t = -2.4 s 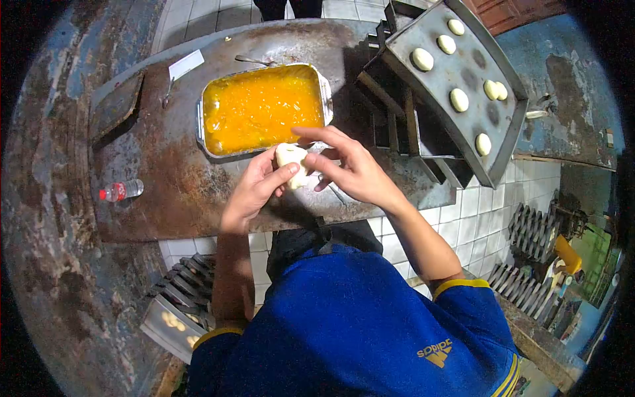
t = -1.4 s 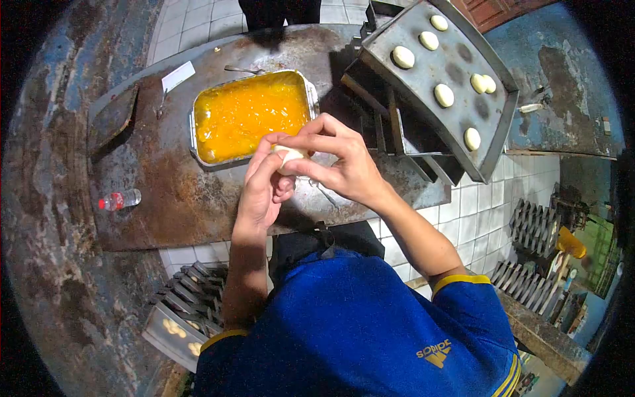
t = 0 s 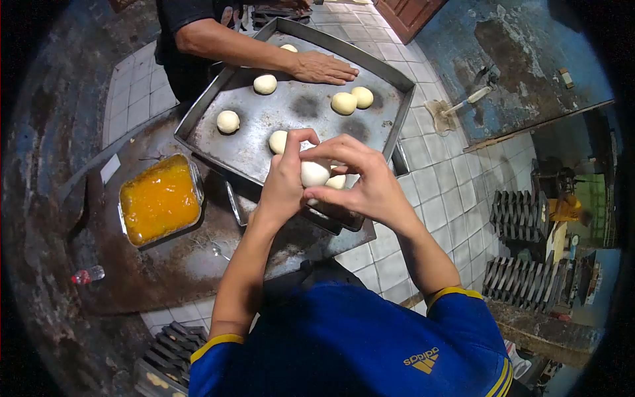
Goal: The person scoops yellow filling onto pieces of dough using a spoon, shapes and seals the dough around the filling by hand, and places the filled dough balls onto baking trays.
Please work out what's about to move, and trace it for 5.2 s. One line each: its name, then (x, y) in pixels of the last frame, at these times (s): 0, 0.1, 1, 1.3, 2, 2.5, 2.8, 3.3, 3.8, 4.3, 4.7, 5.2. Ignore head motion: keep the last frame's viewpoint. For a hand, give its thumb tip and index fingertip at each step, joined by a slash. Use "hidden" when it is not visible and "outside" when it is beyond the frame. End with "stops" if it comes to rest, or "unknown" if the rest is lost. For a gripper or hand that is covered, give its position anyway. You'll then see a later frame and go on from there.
metal spoon: (224, 255) (224, 255) (224, 255) (224, 255) (224, 255) (224, 255) (216, 247) (200, 231) (193, 212) (191, 220) (134, 251) (219, 256)
pale dough ball: (315, 173) (316, 168) (354, 131) stops
pale dough ball: (362, 97) (362, 97) (360, 95) (355, 98) (175, 186) (136, 239) (164, 259) (139, 272) (139, 272) (140, 266) (146, 253) (150, 253)
left hand: (329, 172)/(312, 141) (325, 163)/(310, 135) (288, 151)/(268, 123) (281, 148)/(264, 127) (109, 191)/(143, 182) (90, 232)/(103, 221) (161, 275)/(147, 253) (142, 277)/(134, 269) (141, 277)/(132, 268) (143, 269)/(130, 261) (142, 257)/(135, 248) (145, 256)/(140, 249)
right hand: (313, 194)/(309, 156) (313, 183)/(310, 150) (360, 99)/(359, 91) (363, 103)/(358, 95) (131, 189)/(142, 187) (85, 236)/(95, 245) (139, 230)/(158, 241) (204, 234)/(200, 227) (199, 213)/(193, 209) (194, 217)/(194, 214) (142, 258)/(131, 252) (222, 263)/(223, 255)

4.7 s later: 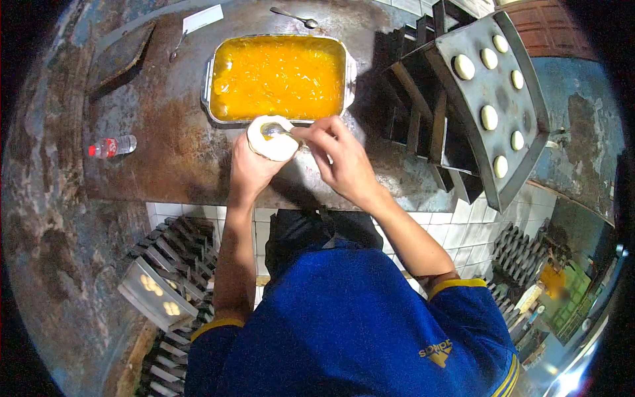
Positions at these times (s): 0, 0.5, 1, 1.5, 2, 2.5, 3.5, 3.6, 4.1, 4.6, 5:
metal spoon: (286, 132) (333, 170) (332, 174) stops
pale dough ball: (272, 138) (274, 141) (316, 166) (323, 169) (322, 151) (400, 141) (564, 180) (565, 175) (531, 121) (537, 128) hidden
left hand: (295, 146)/(282, 128) (291, 145)/(277, 131) (331, 192)/(332, 160) (321, 154)/(326, 139) (328, 155)/(329, 132) (408, 140)/(387, 105) (555, 180)/(564, 157) (557, 174)/(568, 153) (559, 305)/(552, 303) (546, 322)/(545, 320) (560, 282)/(549, 292)
right hand: (314, 149)/(300, 134) (342, 180)/(344, 172) (321, 186)/(323, 152) (321, 202)/(329, 126) (352, 161)/(355, 111) (413, 146)/(395, 128) (564, 193)/(573, 171) (564, 182)/(569, 165) (522, 121)/(532, 110) (551, 118)/(551, 106) (571, 224)/(560, 189)

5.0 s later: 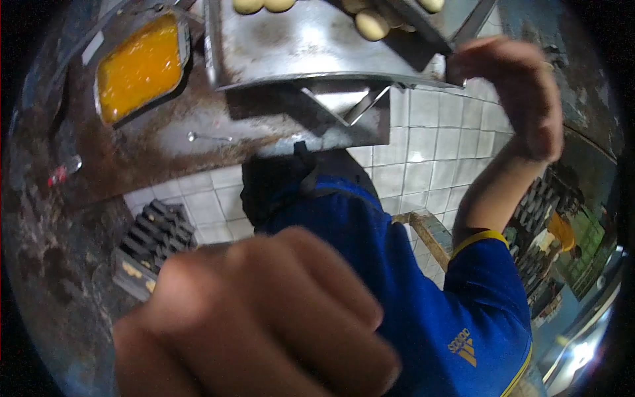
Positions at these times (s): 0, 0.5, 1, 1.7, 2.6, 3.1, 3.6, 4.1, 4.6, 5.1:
metal spoon: (207, 137) (207, 137) (207, 137) (207, 137) (195, 122) (187, 113) (171, 86) (99, 129) (200, 130) (204, 140)
pale dough ball: (279, 3) (279, 3) outside hidden (22, 215) (85, 169) (81, 158) (50, 156) (48, 165) (30, 190)
left hand: outside outside (276, 4)/outside outside (105, 169)/(88, 141) (104, 164)/(100, 159) (101, 159)/(97, 153) (91, 138)/(87, 132) (90, 143)/(91, 134) (89, 168)/(90, 134)
right hand: (565, 136)/(486, 29) (368, 13)/outside outside (244, 24)/outside (51, 149)/(73, 136) (179, 119)/(173, 111) (166, 87)/(164, 83) (89, 140)/(80, 134) (193, 141)/(194, 132) (69, 172)/(66, 149)

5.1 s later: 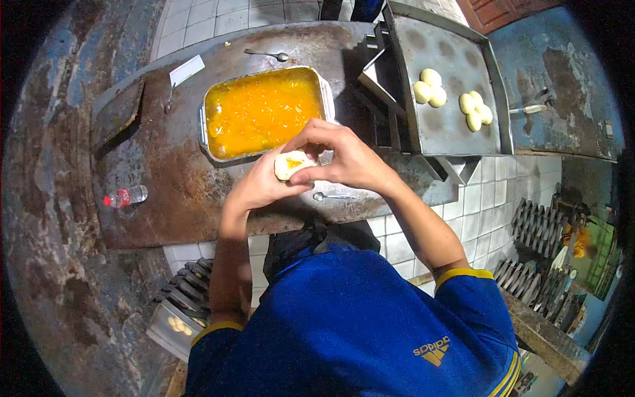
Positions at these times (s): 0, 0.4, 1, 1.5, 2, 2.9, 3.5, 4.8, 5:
pale dough ball: (294, 166) (286, 164) (299, 164) (405, 140) (519, 151) (506, 121) (481, 88) stops
pale dough ball: (437, 96) (437, 96) (437, 96) (437, 96) (437, 96) (437, 96) (437, 96) (462, 113) (449, 113)
left hand: (310, 187)/(309, 152) (288, 163)/(294, 141) (283, 154)/(291, 140) (452, 141)/(446, 123) (550, 173)/(548, 140) (502, 125)/(503, 102) (467, 110)/(455, 75) (468, 88)/(469, 97) (463, 85)/(466, 100)
right hand: (299, 181)/(292, 153) (288, 186)/(279, 130) (299, 177)/(300, 144) (418, 160)/(404, 119) (524, 159)/(520, 134) (529, 133)/(527, 114) (481, 92)/(484, 75) (493, 125)/(485, 108) (480, 126)/(476, 111)

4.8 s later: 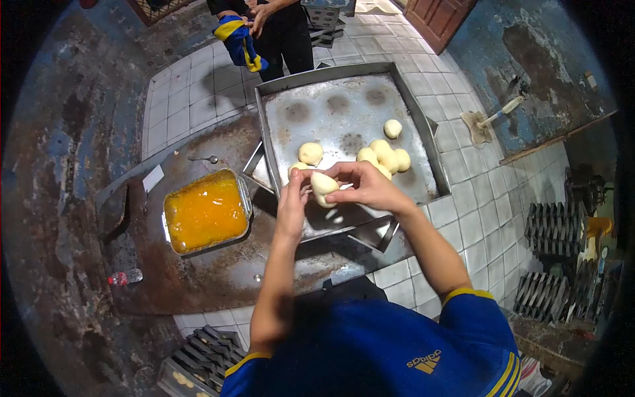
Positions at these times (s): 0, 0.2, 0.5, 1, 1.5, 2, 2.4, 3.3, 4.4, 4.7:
metal spoon: (259, 278) (259, 278) (259, 278) (258, 280) (257, 281) (216, 234) (219, 232) (167, 264) hidden hidden
pale dough ball: (323, 189) (283, 205) (218, 235) (188, 276) (195, 277) (186, 281) (184, 280) (176, 269) (195, 281) (187, 274)
left hand: (293, 170)/(316, 172) (253, 187)/(275, 194) (165, 227)/(188, 231) (174, 261)/(180, 249) (193, 280)/(186, 270) (186, 284)/(180, 274) (185, 286)/(177, 276) (174, 271)/(167, 263) (191, 296)/(194, 278) (173, 282)/(181, 265)
right hand: (330, 202)/(320, 183) (275, 225)/(277, 206) (191, 230)/(199, 229) (143, 274)/(151, 268) (265, 279)/(264, 274) (225, 237)/(220, 233) (225, 232)/(221, 228) (178, 267)/(169, 264) (179, 290)/(180, 275) (168, 289)/(173, 268)

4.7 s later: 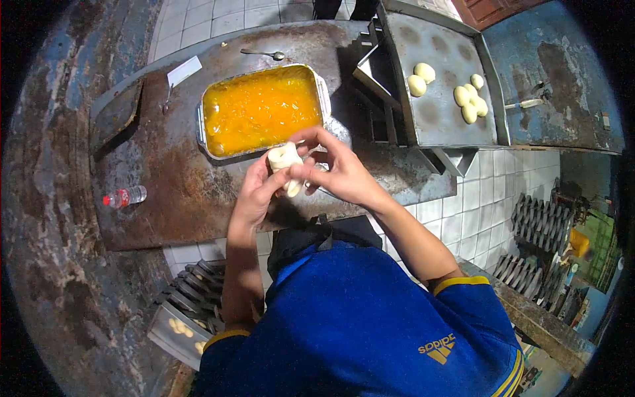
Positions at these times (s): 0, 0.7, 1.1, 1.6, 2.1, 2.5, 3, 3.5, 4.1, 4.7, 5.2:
pale dough ball: (287, 165) (287, 153) (315, 138) (433, 137) (434, 127) (447, 110) (430, 114) stops
pale dough ball: (425, 73) (425, 73) (425, 73) (425, 73) (425, 73) (425, 73) (425, 73) (423, 73) (374, 97) (309, 128) (266, 173)
left hand: (290, 168)/(294, 146) (287, 152)/(288, 140) (326, 135)/(306, 118) (490, 145)/(479, 109) (467, 119)/(457, 92) (461, 128)/(452, 90) (373, 170)/(348, 146) (406, 124)/(386, 103) (355, 74)/(365, 85) (246, 107)/(281, 103) (275, 184)/(258, 159)
right hand: (292, 174)/(292, 145) (296, 162)/(293, 118) (332, 141)/(321, 122) (457, 138)/(459, 110) (485, 141)/(480, 128) (468, 119)/(460, 100) (444, 104)/(423, 95) (436, 75)/(425, 63) (371, 86)/(373, 88) (300, 91)/(290, 115) (326, 188)/(330, 181)

